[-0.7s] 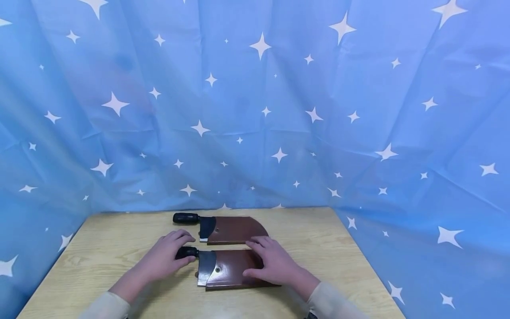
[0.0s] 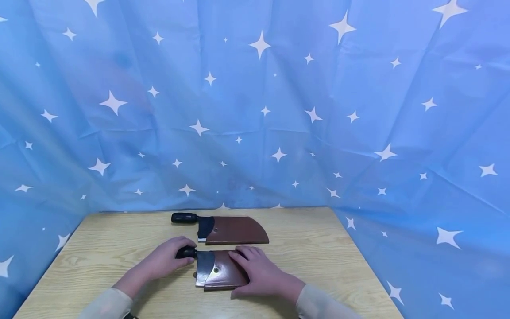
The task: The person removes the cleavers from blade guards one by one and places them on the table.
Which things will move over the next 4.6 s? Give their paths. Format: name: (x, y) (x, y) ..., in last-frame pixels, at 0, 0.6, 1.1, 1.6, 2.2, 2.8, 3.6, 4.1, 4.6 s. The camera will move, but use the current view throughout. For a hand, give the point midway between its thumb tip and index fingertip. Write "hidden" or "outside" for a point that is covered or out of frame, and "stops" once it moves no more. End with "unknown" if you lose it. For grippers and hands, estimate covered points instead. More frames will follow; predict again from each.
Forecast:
black-handled cleaver: (205, 264) (205, 264) (206, 261) (207, 258) (206, 253) (205, 252) stops
brown leather blade guard: (234, 272) (234, 272) (234, 269) (236, 266) (236, 260) (236, 259) (240, 256) stops
left hand: (202, 254) (203, 254) (201, 253) (201, 249) (199, 246) (198, 245) (197, 244) (193, 242) (192, 244)
right hand: (235, 272) (232, 271) (234, 267) (236, 263) (236, 259) (236, 257) unknown

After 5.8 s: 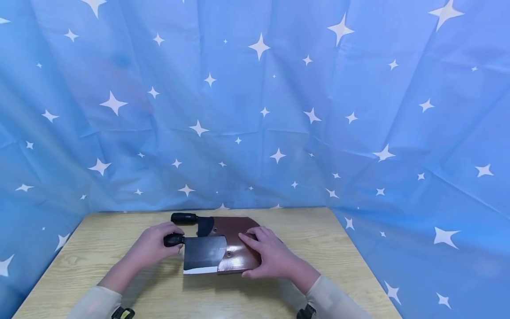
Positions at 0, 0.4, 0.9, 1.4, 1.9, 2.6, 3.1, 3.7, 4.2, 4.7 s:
black-handled cleaver: (198, 252) (196, 251) (197, 252) (195, 252) (194, 251) (191, 253) (190, 253) (189, 252) (186, 252) (184, 253)
brown leather blade guard: (246, 255) (248, 256) (248, 255) (251, 255) (252, 255) (253, 255) (255, 255) (258, 255) stops
left hand: (188, 242) (188, 242) (188, 241) (186, 242) (185, 242) (183, 242) (181, 242) (181, 242) (177, 242) (175, 243)
right hand: (247, 253) (247, 254) (248, 254) (251, 253) (251, 254) (253, 254) (256, 254) (258, 253) stops

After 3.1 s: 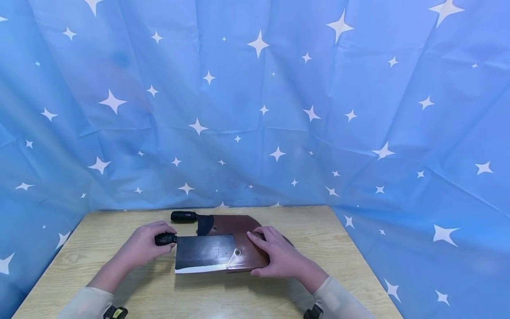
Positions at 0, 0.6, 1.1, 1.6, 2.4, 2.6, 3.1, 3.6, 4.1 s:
black-handled cleaver: (190, 251) (189, 250) (185, 250) (183, 251) (174, 254) (171, 255) (167, 258) (167, 262) (167, 262)
brown leather blade guard: (255, 253) (257, 253) (257, 253) (259, 251) (267, 248) (269, 248) (270, 253) (268, 259) (265, 261)
left hand: (181, 241) (180, 240) (176, 240) (174, 241) (165, 243) (162, 245) (158, 248) (159, 252) (159, 255)
right hand: (255, 252) (258, 252) (259, 251) (261, 251) (269, 250) (271, 251) (275, 254) (272, 261) (268, 265)

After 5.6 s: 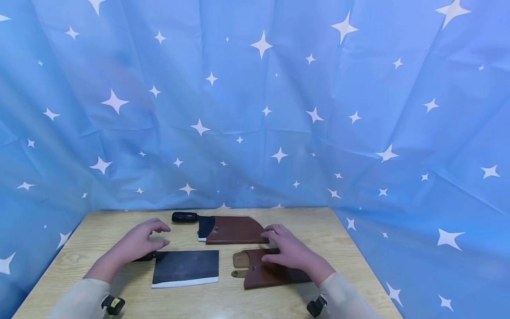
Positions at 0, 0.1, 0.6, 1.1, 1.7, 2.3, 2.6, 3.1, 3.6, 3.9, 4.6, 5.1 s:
brown leather blade guard: (237, 229) (237, 229) (237, 229) (237, 229) (228, 229) (225, 231) (226, 231) (227, 229) (230, 226) stops
left hand: (176, 237) (180, 234) (191, 224) (197, 220) (203, 217) (204, 218) (204, 218) (203, 216) stops
right hand: (268, 247) (266, 245) (258, 234) (245, 228) (233, 228) (227, 231) (226, 231) (227, 228) (230, 224) stops

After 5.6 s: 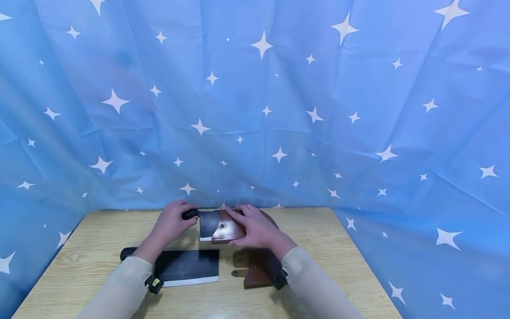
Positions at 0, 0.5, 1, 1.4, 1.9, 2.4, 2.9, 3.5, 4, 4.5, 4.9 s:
black-handled cleaver: (209, 222) (206, 223) (206, 222) (204, 222) (201, 221) (199, 223) (197, 223) (195, 222) (193, 222) (190, 221) (188, 221)
brown leather blade guard: (234, 228) (238, 227) (239, 226) (241, 226) (242, 226) (243, 227) (245, 227) (247, 226) (249, 226) stops
left hand: (202, 213) (199, 213) (199, 212) (197, 212) (194, 212) (192, 212) (190, 213) (188, 212) (185, 212) (183, 211) (179, 212)
right hand: (235, 226) (239, 226) (239, 225) (240, 225) (242, 225) (243, 225) stops

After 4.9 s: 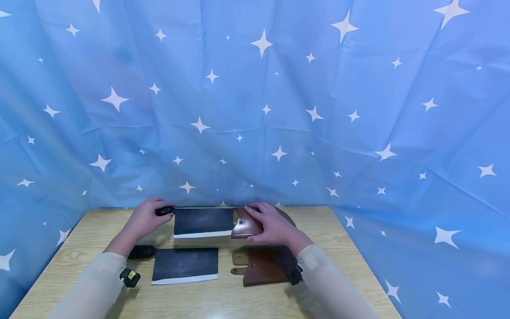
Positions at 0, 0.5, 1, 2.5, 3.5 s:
black-handled cleaver: (187, 220) (183, 220) (179, 220) (176, 229) (175, 229)
left hand: (179, 210) (175, 211) (171, 211) (168, 220) (168, 221)

